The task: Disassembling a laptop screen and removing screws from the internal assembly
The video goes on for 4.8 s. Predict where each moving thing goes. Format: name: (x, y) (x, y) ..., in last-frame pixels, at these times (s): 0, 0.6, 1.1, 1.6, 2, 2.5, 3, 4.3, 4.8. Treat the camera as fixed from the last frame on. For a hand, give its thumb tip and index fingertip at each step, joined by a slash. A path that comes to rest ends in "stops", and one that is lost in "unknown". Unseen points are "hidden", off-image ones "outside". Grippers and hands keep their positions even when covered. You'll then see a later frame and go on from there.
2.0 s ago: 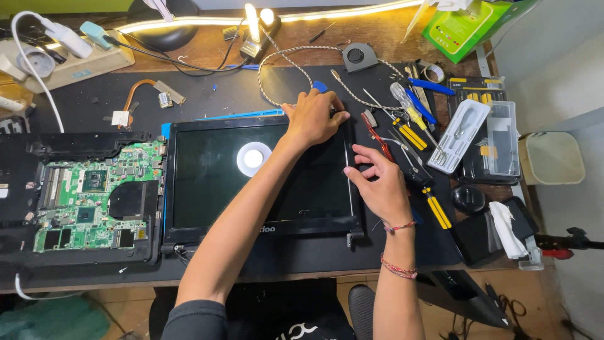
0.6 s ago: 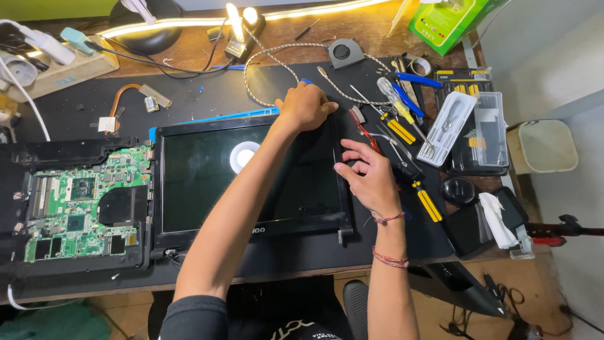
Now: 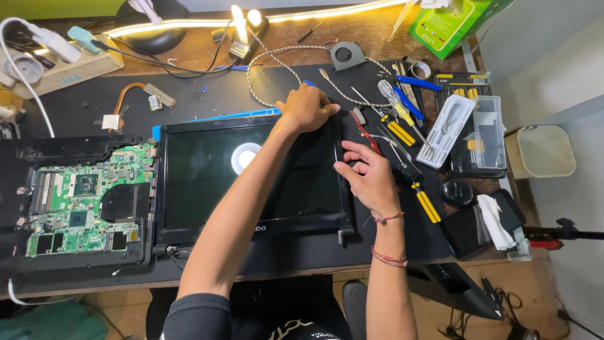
black Axioo laptop screen assembly: (252, 176) (258, 177) (262, 181) (264, 174) (264, 171) (266, 174) stops
left hand: (338, 108)/(331, 110) (343, 106)/(338, 111) (296, 105)/(304, 97) (168, 125)/(174, 125) (170, 120)/(171, 126) (166, 115)/(172, 118) (175, 114)/(180, 116) (180, 112)/(180, 116) (183, 112)/(185, 118)
right hand: (337, 165)/(344, 144) (341, 164)/(351, 140) (348, 166)/(360, 142) (350, 157)/(359, 139) (349, 154)/(354, 135) (356, 146)/(365, 128) (359, 143)/(357, 139) (362, 141)/(357, 145) (363, 142)/(356, 146)

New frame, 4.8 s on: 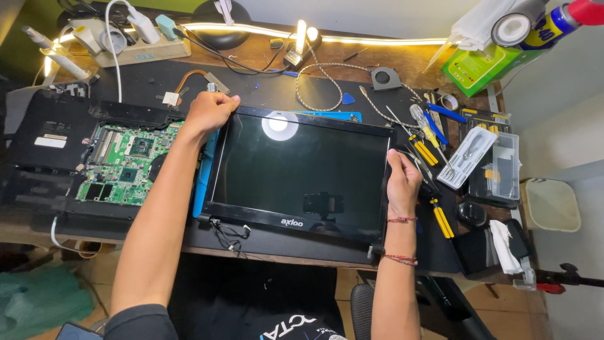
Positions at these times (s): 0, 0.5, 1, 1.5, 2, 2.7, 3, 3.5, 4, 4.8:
left hand: (238, 101)/(237, 106) (254, 101)/(251, 110) (295, 97)/(286, 115) (346, 101)/(332, 114) (380, 109)/(362, 126) (392, 116)/(375, 127) (392, 115)/(374, 126) (306, 82)/(305, 85) (208, 114)/(214, 114) (215, 123)/(217, 127)
right hand: (392, 154)/(385, 157) (393, 153)/(385, 158) (394, 154)/(387, 159) (395, 153)/(387, 158) (395, 153)/(386, 158) (386, 153)/(380, 167) (385, 152)/(378, 167) (384, 157)/(378, 167) (387, 154)/(380, 161) (378, 153)/(377, 153)

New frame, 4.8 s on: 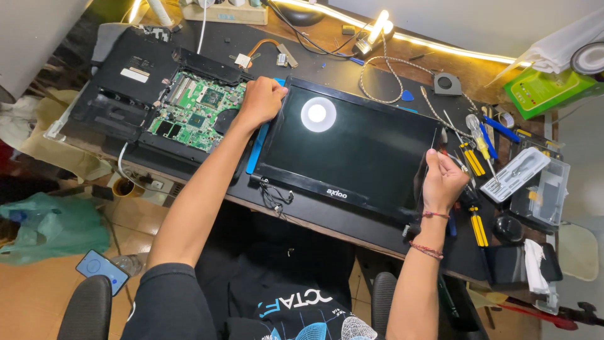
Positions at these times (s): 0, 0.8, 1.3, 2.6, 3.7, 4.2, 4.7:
black Axioo laptop screen assembly: (348, 148) (344, 153) (344, 155) (339, 162) (344, 165) (344, 166) (339, 168)
left hand: (284, 91)/(284, 97) (284, 95)/(280, 103) (285, 97)/(275, 99) (284, 102)/(279, 106) (281, 112)/(279, 106) (348, 122)/(351, 104) (387, 147)/(377, 127)
right hand: (432, 152)/(430, 153) (429, 155)/(433, 153) (429, 161)/(433, 156) (430, 169)/(433, 148) (427, 164)/(432, 153) (427, 167)/(433, 155) (460, 177)/(465, 163)

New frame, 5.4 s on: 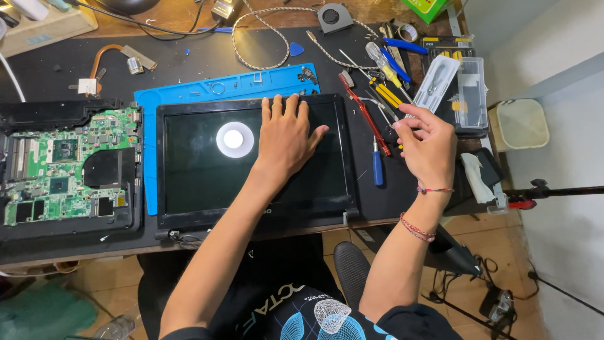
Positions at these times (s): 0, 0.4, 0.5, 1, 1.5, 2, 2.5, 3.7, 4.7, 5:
small blue-handled screwdriver: (377, 163) (377, 163) (377, 163) (377, 163) (375, 167) (367, 133) (370, 119) (452, 108) (408, 124) (404, 119)
left hand: (325, 127)/(303, 104) (313, 128)/(295, 104) (294, 124)/(272, 102) (285, 126)/(263, 103) (285, 126)/(261, 103) (284, 127)/(261, 101) (283, 126)/(261, 104) (283, 120)/(264, 103) (279, 158)/(272, 132) (233, 167)/(229, 150)
right hand: (399, 127)/(399, 107) (384, 144)/(383, 125) (382, 146)/(381, 126) (372, 155)/(379, 138) (365, 162)/(372, 138) (366, 132)/(359, 114) (368, 119)/(368, 100) (448, 107)/(455, 98) (411, 121)/(402, 114) (409, 112)/(400, 107)

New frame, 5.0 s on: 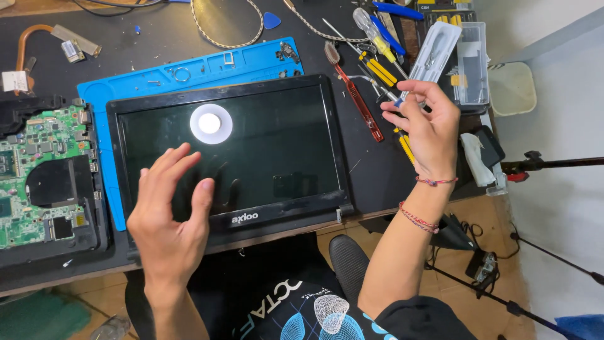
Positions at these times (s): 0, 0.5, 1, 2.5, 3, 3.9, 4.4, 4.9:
small blue-handled screwdriver: (401, 103) (410, 101) (406, 113) (231, 32) (219, 49) (256, 78) (255, 85) (257, 85)
left hand: (204, 180)/(198, 159) (137, 201)/(133, 187) (136, 203)/(138, 192) (237, 133)/(208, 92) (230, 125)/(207, 96) (205, 100)/(204, 97) (206, 107)/(200, 104) (205, 106)/(202, 103)
right hand: (408, 95)/(397, 89) (417, 97)/(409, 88) (411, 105)/(403, 94) (224, 38)/(226, 18) (220, 51)/(216, 34) (266, 77)/(266, 61) (262, 86)/(261, 67) (266, 85)/(264, 67)

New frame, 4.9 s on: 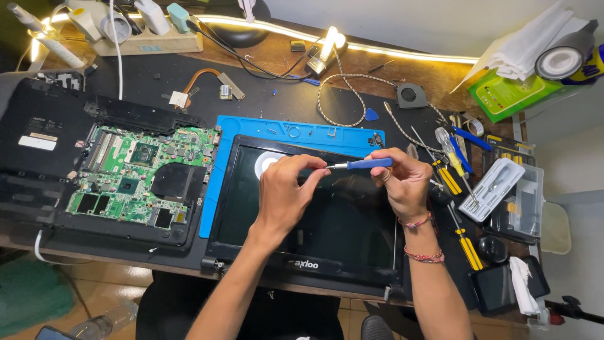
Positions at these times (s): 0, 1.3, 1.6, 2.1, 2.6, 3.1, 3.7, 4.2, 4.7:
small blue-handled screwdriver: (362, 164) (371, 155) (386, 144) (398, 143) (405, 142) (435, 151) (427, 158) (423, 159) (424, 154)
left hand: (326, 169)/(326, 167) (329, 166)/(320, 154) (306, 185)/(299, 169) (299, 221)/(290, 202) (334, 223)/(330, 197) (374, 204)/(369, 164) (373, 192)/(364, 168) (373, 193)/(364, 168) (412, 175)/(413, 153)
right hand: (372, 168)/(373, 154) (385, 158)/(383, 148) (399, 147)/(398, 138) (411, 143)/(409, 136) (419, 140)/(415, 135) (439, 143)/(440, 141) (425, 148)/(430, 147) (420, 150)/(425, 148) (413, 152)/(429, 152)

